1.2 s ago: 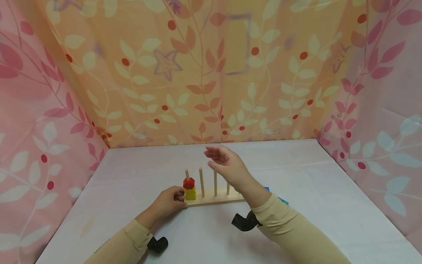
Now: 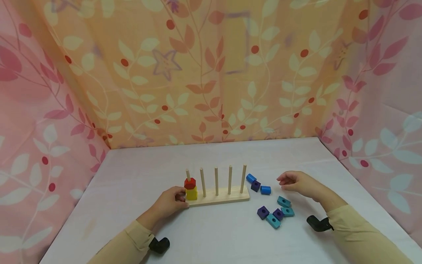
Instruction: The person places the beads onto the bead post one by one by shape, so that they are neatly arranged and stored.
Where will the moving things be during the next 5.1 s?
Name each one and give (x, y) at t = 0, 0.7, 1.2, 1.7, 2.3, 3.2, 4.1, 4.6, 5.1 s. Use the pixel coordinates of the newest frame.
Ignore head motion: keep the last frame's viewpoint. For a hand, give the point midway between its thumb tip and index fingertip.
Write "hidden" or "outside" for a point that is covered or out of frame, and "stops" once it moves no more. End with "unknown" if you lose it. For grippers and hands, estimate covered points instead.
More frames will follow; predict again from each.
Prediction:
teal rhombus bead: (284, 202) (284, 200) (282, 198) (281, 188) (258, 157) (209, 161) (199, 166) stops
right hand: (279, 185) (283, 203) (283, 203) (280, 190) (258, 159) (209, 163) (199, 168) stops

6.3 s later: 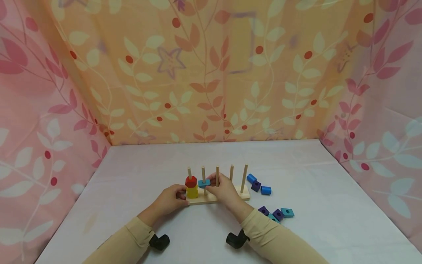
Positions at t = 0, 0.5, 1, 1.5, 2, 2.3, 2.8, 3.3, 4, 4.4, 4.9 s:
teal rhombus bead: (204, 183) (205, 189) (205, 190) stops
right hand: (205, 184) (206, 189) (207, 191) (208, 191) (208, 191) (208, 186) (216, 174) (248, 169) (285, 195) (288, 209) (289, 214)

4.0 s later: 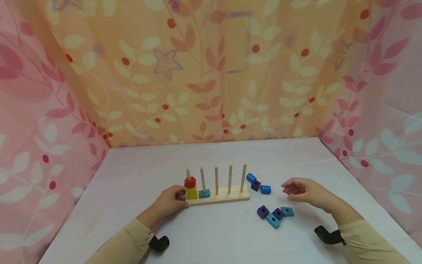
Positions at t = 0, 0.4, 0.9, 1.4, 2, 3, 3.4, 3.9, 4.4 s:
teal rhombus bead: (288, 211) (288, 211) (287, 211) (287, 210) (286, 195) (246, 159) (221, 160) (203, 163) (201, 166)
right hand: (284, 194) (288, 208) (289, 213) (288, 214) (286, 197) (248, 160) (221, 161) (203, 164) (201, 166)

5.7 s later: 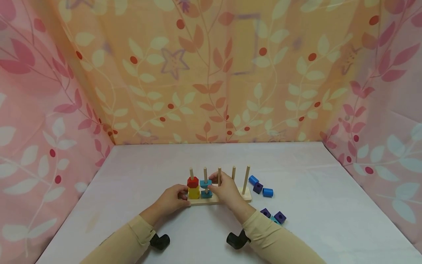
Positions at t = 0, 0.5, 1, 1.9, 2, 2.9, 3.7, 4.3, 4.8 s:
right hand: (207, 183) (208, 189) (209, 190) (212, 172) (213, 169) (259, 193) (279, 223) (273, 228) (275, 230)

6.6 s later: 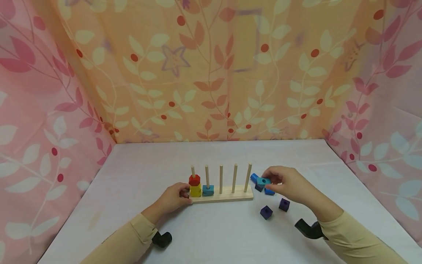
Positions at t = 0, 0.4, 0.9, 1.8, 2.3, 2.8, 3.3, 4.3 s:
teal rhombus bead: (264, 183) (235, 164) (209, 164) (206, 169) (207, 176) (207, 184) stops
right hand: (264, 185) (235, 166) (209, 164) (207, 165) (210, 171) (209, 182) (209, 185) (218, 180)

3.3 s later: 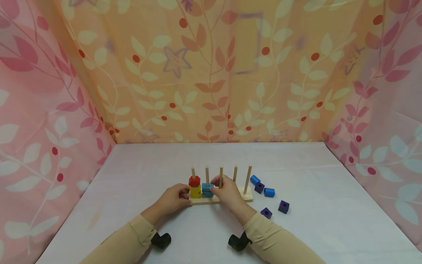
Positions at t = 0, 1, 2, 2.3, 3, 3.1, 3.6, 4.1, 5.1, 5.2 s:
blue cylinder bead: (269, 192) (269, 192) (269, 192) (269, 192) (268, 198) (268, 196) (268, 178) (254, 157) (222, 163) (223, 163)
right hand: (209, 186) (219, 181) (269, 181) (269, 188) (267, 201) (267, 200) (266, 180) (252, 160) (219, 164) (219, 165)

